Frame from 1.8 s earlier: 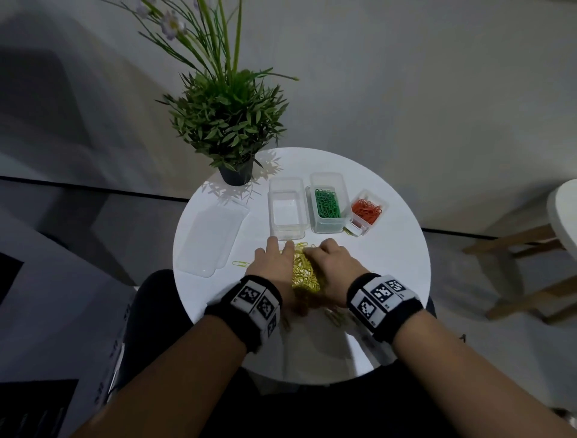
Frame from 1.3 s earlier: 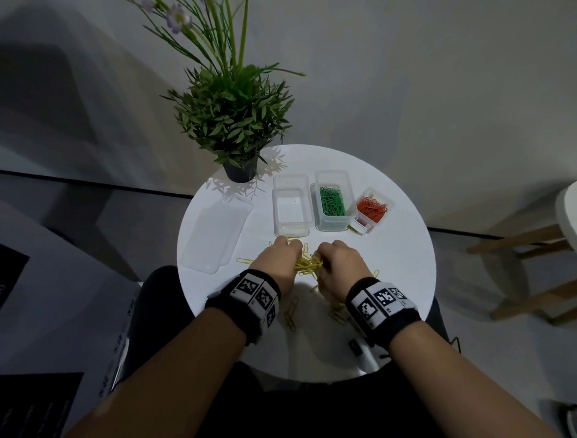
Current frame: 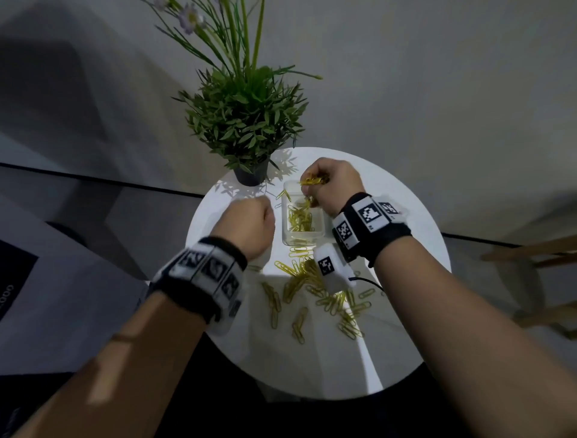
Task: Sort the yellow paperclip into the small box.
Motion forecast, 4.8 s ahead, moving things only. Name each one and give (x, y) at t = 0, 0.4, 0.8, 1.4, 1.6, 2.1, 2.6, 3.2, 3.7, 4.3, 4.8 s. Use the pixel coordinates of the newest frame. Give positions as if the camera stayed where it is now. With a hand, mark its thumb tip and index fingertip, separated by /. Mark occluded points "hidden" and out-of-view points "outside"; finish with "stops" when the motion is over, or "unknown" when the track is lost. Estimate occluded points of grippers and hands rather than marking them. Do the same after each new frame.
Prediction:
bunch of yellow paperclips: (312, 182) (307, 217) (307, 217) (307, 217) (307, 217) (307, 217) (307, 217) (307, 217) (307, 217) hidden hidden
bunch of yellow paperclips: (307, 280) (307, 280) (307, 280) (320, 279) (314, 274) (302, 277) (313, 286) (313, 287) (321, 281) (295, 263) (316, 206)
left hand: (267, 214)/(269, 220) (296, 342)/(272, 283) (270, 222)/(272, 208) (287, 189)/(283, 192) (311, 188)/(302, 191) (296, 224)/(295, 223) (289, 304)/(273, 283) (322, 311)/(301, 265) (298, 274)/(308, 271) (294, 265)/(303, 262) (321, 198)/(319, 188)
right hand: (303, 190)/(304, 184) (356, 222)/(349, 206) (373, 309)/(378, 277) (348, 312)/(352, 285) (331, 285)/(334, 263) (324, 269)/(307, 251) (341, 284)/(324, 250) (318, 299)/(310, 266) (333, 283)/(324, 276) (307, 202)/(306, 186) (357, 282)/(350, 262)

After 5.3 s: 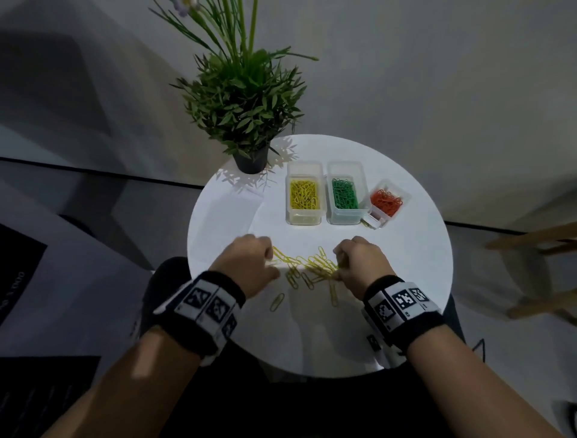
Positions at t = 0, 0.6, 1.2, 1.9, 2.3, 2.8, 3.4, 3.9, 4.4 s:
bunch of yellow paperclips: (309, 268) (301, 265) (307, 262) (298, 269) (307, 264) (309, 222) (311, 171) (304, 194) (304, 194)
left hand: (281, 273)/(271, 257) (287, 285)/(280, 244) (309, 291)/(299, 253) (301, 284)/(291, 253) (295, 260)/(298, 254) (296, 253)/(302, 248) (308, 178)/(310, 165) (293, 182)/(309, 166) (270, 265)/(274, 269)
right hand: (340, 269)/(336, 254) (324, 283)/(325, 255) (317, 276)/(311, 236) (309, 267)/(298, 255) (320, 265)/(309, 264) (314, 260)/(309, 255) (316, 180)/(321, 180) (339, 195)/(334, 183) (304, 280)/(312, 268)

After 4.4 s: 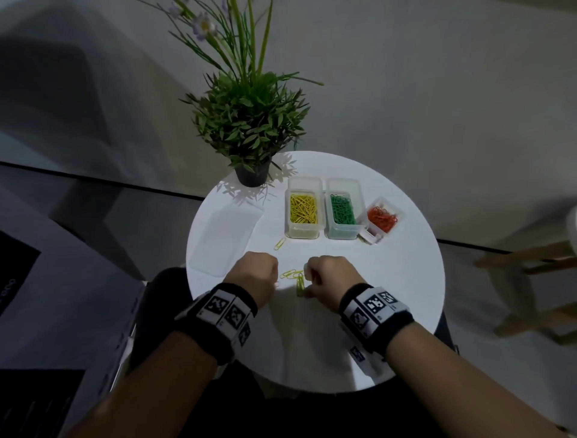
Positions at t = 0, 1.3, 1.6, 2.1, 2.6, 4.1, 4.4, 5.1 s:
few yellow paperclips: (294, 276) (301, 277) (304, 276) (294, 276) (293, 292) hidden hidden hidden
left hand: (269, 277)/(273, 282) (285, 277)/(287, 266) (284, 275)/(288, 269) (289, 203)/(287, 205) (308, 204)/(301, 203) (328, 285)/(331, 284) (312, 313)/(318, 303) (300, 205)/(309, 202)
right hand: (302, 293)/(310, 281) (313, 280)/(310, 273) (325, 278)/(316, 274) (297, 309)/(298, 273) (304, 284)/(301, 282) (314, 201)/(308, 204) (344, 214)/(338, 209) (344, 234)/(338, 217)

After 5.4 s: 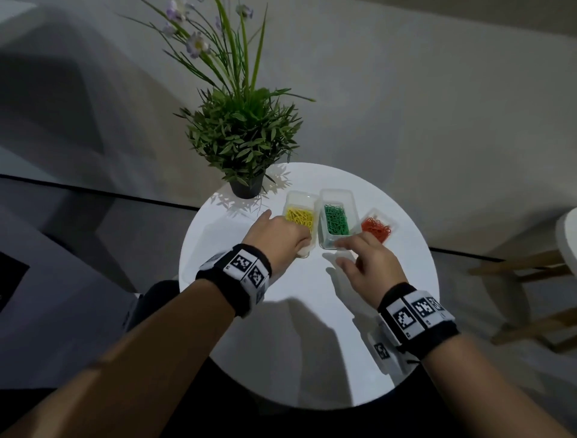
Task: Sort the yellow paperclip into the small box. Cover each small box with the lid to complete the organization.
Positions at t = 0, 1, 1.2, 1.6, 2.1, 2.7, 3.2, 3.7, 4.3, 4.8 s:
clear box for yellow paperclips: (300, 219) (310, 304) (323, 323) (323, 323) (323, 323) (331, 307) (330, 306) (318, 302) (314, 301) (296, 287)
translucent rectangular lid: hidden (230, 246) (238, 247) (316, 296) (317, 292) (320, 288) (322, 290) (314, 290) (312, 291) (296, 281)
left hand: (305, 235)/(305, 243) (232, 285)/(211, 248) (243, 275)/(229, 243) (309, 282)/(294, 276) (323, 280)/(286, 269) (299, 263)/(289, 266) (296, 262)/(301, 262) (284, 283)/(279, 284) (280, 271)/(271, 286) (262, 273)/(258, 281)
right hand: (340, 260)/(334, 246) (337, 320)/(342, 318) (349, 299)/(349, 289) (359, 281)/(357, 272) (337, 282)/(342, 272) (332, 277)/(338, 263) (343, 275)/(338, 266) (346, 282)/(338, 265) (338, 267)/(334, 277) (341, 239)/(335, 235)

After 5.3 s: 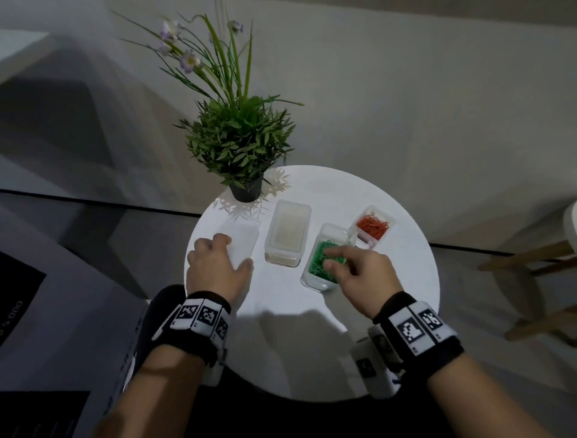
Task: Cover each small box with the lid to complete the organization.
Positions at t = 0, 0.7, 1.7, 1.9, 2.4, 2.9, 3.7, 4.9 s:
clear box for yellow paperclips: (288, 233) (288, 233) (288, 233) (288, 233) (288, 233) (288, 233) (288, 233) (288, 217)
clear box of green paperclips: (326, 258) (315, 291) (316, 290) (317, 294) (322, 303) (327, 248) (324, 234) (324, 234)
small box of red paperclips: (371, 227) (371, 227) (371, 227) (371, 227) (371, 227) (376, 231) (373, 242) (375, 236)
translucent rectangular lid: (288, 228) (288, 228) (288, 228) (288, 228) (288, 228) (288, 228) (288, 228) (287, 213)
translucent rectangular lid: (236, 247) (273, 264) (316, 284) (317, 287) (322, 299) (327, 243) (325, 229) (325, 229)
left hand: (247, 259)/(229, 243) (244, 254)/(261, 268) (284, 287)/(289, 274) (285, 295)/(288, 286) (289, 283)/(290, 289) (309, 268)/(304, 265) (266, 245)/(256, 244) (290, 260)/(285, 239)
right hand: (330, 259)/(324, 249) (329, 277)/(327, 251) (342, 275)/(353, 277) (345, 284)/(352, 282) (338, 266)/(353, 278) (379, 246)/(380, 246) (371, 248)/(373, 241) (344, 266)/(345, 268)

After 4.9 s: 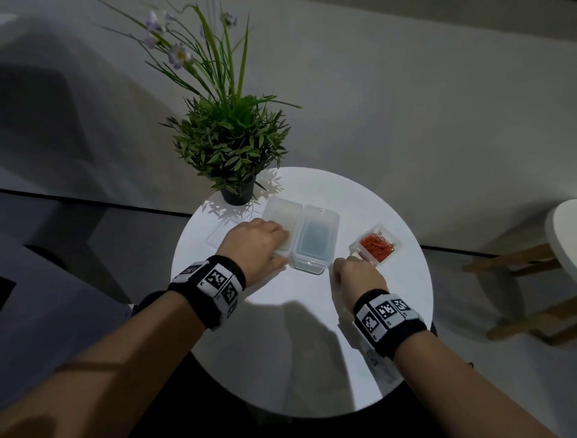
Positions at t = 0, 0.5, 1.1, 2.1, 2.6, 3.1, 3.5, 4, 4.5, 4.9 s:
single yellow paperclip: hidden (327, 227) (282, 224) hidden hidden hidden hidden hidden hidden hidden
clear box for yellow paperclips: (282, 224) (275, 258) (272, 265) (275, 245) stops
small box of red paperclips: (377, 247) (377, 247) (377, 247) (377, 247) (361, 275) (314, 301) (312, 303) (316, 306) (315, 310) (313, 306)
translucent rectangular lid: (282, 219) (276, 254) (272, 260) (276, 241) stops
small translucent lid: (222, 236) (222, 236) (222, 236) hidden hidden (234, 234) (224, 261) (317, 298) (314, 304) (313, 300)
left hand: (284, 268)/(279, 246) (275, 223)/(274, 216) (268, 245)/(267, 229) (274, 222)/(272, 205) (274, 210)/(275, 215) (235, 249)/(214, 225) (223, 263)/(217, 263) (309, 284)/(290, 280) (298, 291)/(286, 305) (297, 286)/(291, 299)
right hand: (339, 274)/(340, 275) (337, 220)/(324, 218) (298, 224)/(282, 217) (364, 224)/(363, 211) (374, 273)/(372, 259) (331, 313)/(331, 291) (344, 308)/(342, 286) (326, 311)/(333, 284) (338, 307)/(331, 287) (330, 287)/(334, 299)

